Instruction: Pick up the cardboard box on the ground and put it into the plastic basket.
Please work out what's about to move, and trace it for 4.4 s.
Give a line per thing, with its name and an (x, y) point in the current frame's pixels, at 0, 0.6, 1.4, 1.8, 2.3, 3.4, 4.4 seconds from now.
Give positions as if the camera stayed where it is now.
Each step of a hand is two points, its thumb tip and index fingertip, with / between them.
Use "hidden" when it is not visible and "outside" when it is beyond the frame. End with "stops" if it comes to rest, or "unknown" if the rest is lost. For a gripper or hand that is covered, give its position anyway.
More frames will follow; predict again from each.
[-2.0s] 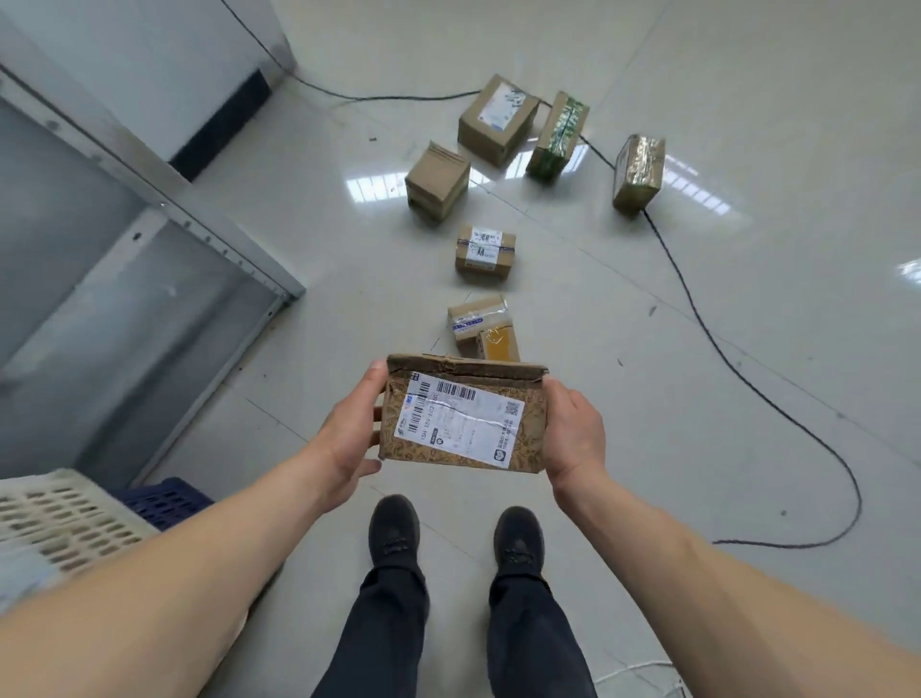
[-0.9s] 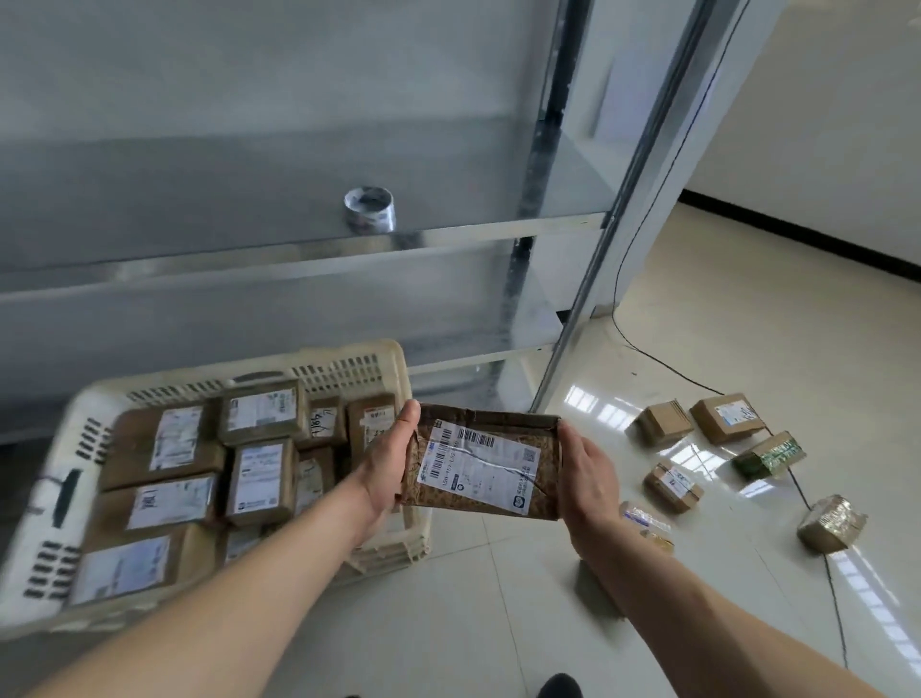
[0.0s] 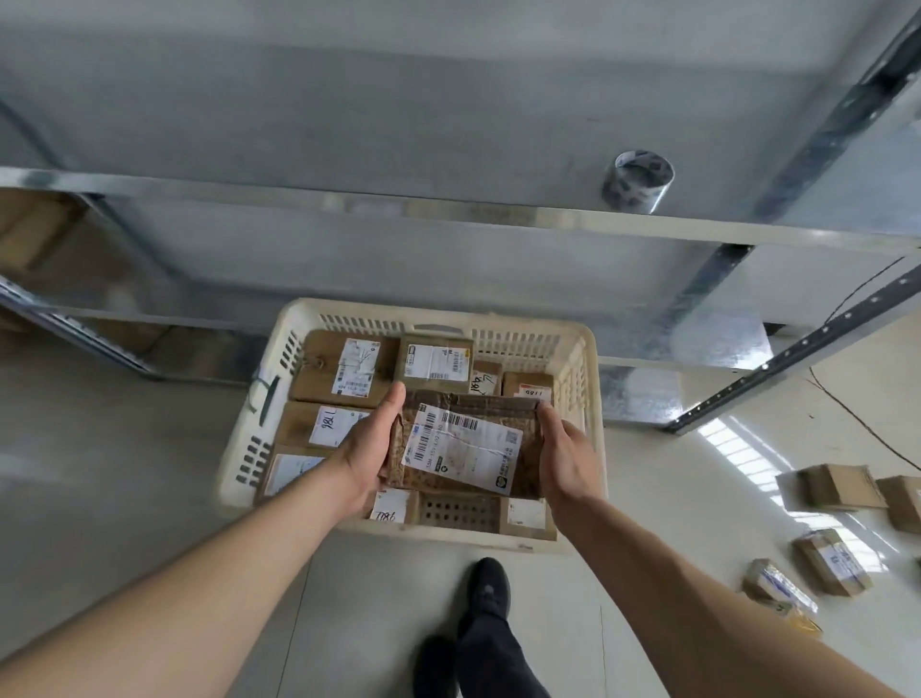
worn flat cardboard box with slanted label: (463, 445) (441, 461) (411, 481) (407, 467) (407, 475) (406, 498) (403, 461)
left hand: (399, 385)/(432, 416) (391, 408)/(401, 426) (383, 419)/(389, 451) (380, 416)/(382, 460) (363, 471)/(371, 469) (359, 489)/(366, 439) (414, 345)/(408, 361)
right hand: (539, 401)/(519, 431) (494, 417)/(483, 449) (453, 445)/(448, 482) (459, 444)/(453, 480) (453, 447)/(449, 478) (449, 475)/(446, 496) (490, 342)/(493, 358)

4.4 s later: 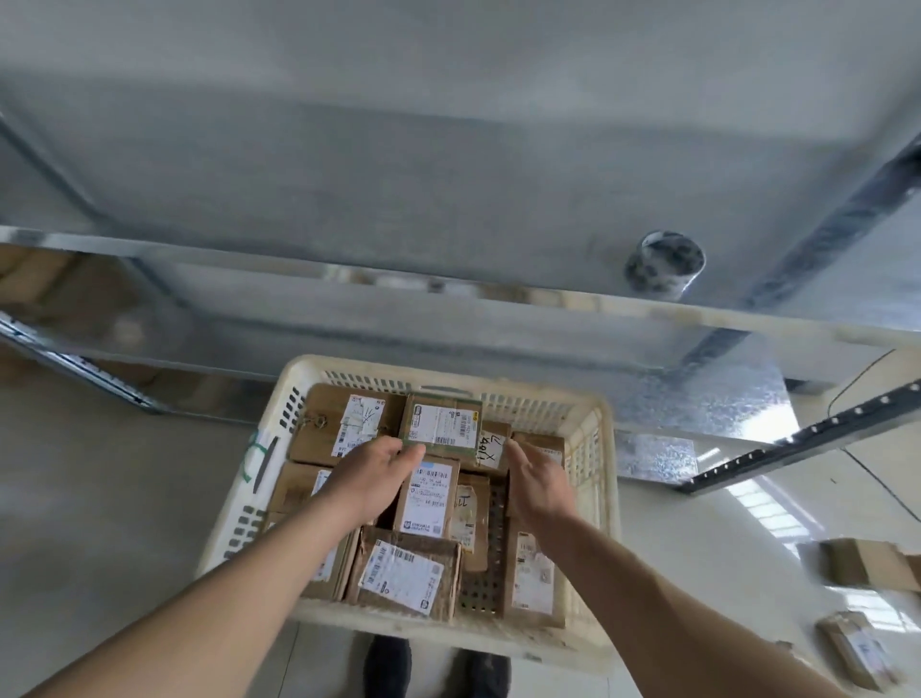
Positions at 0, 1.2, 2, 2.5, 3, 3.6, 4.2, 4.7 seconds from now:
left hand: (422, 441)/(414, 451) outside/(892, 664) unknown
right hand: (504, 435)/(506, 445) outside unknown

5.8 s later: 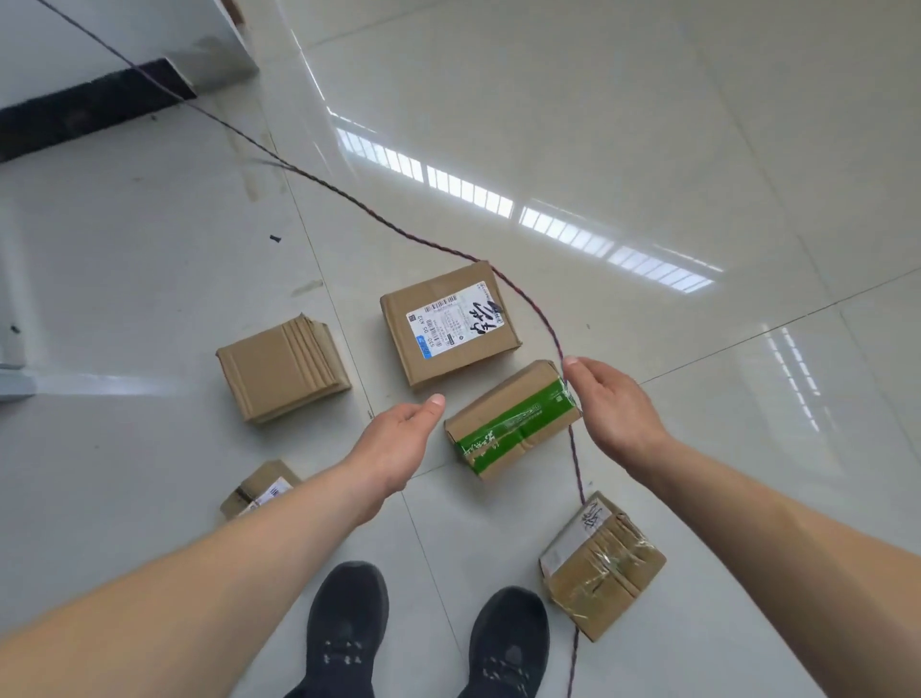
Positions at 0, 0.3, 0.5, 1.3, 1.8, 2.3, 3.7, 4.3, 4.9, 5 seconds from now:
cardboard box with green tape: (511, 419) (508, 422) (505, 426) (472, 438) (466, 440) (458, 445) hidden hidden hidden hidden
left hand: (436, 389)/(430, 405) (452, 385)/(440, 408) (449, 381)/(453, 405) (390, 399)/(412, 439) (383, 407)/(412, 450) (393, 402)/(420, 429) unknown
right hand: (570, 352)/(567, 361) (539, 343)/(539, 367) (534, 356)/(540, 366) (541, 414)/(537, 443) (529, 432)/(527, 459) (517, 423)/(495, 438) unknown

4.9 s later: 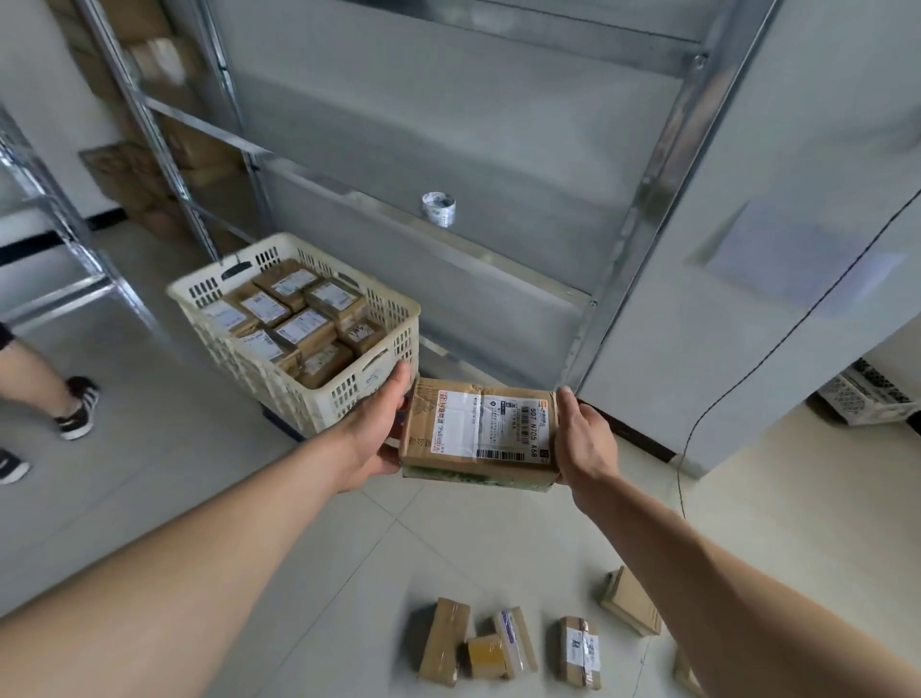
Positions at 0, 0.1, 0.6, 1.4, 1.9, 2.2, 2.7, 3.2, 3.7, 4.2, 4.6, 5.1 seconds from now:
cardboard box with green tape: (479, 432) (467, 423) (391, 385) (300, 336) (324, 314) (341, 337) (381, 362) (398, 368) (389, 352) stops
left hand: (404, 360)/(435, 394) (390, 353)/(423, 387) (298, 320)/(321, 344) (207, 258)/(226, 281) (265, 242)/(276, 265) (292, 264)/(300, 302) (342, 308)/(343, 344) (363, 332)/(369, 351) (361, 296)/(362, 320) (341, 233)/(347, 250) (336, 194)/(347, 210) (354, 213)/(371, 232)
right hand: (559, 389)/(540, 429) (543, 374)/(525, 414) (436, 317)/(428, 363) (322, 276)/(318, 303) (336, 249)/(344, 276) (348, 280)/(357, 289) (368, 319)/(388, 311) (364, 345)/(375, 341) (368, 320)/(374, 316) (352, 242)/(360, 261) (361, 209)/(368, 236) (389, 259)/(392, 290)

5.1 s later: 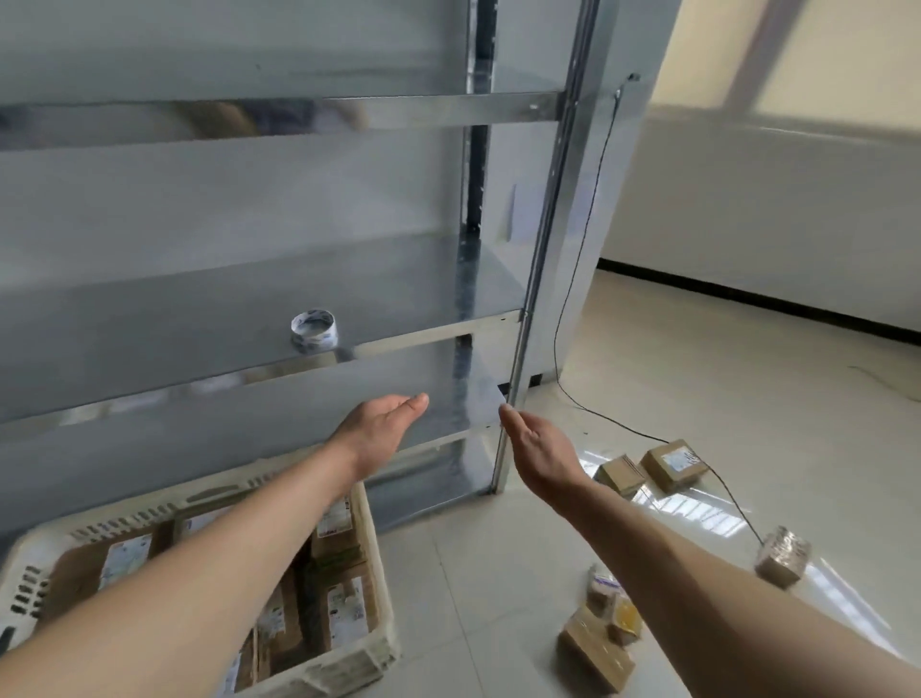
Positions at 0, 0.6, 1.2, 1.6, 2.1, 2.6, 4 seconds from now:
left hand: (425, 391)/(422, 397) (597, 435)/(586, 438) (742, 483)/(722, 486) (884, 491)/(847, 493) outside outside (844, 472)/(825, 485)
right hand: (505, 402)/(497, 430) (737, 486)/(707, 502) (917, 571)/(863, 595) outside outside outside (892, 480)/(884, 498)

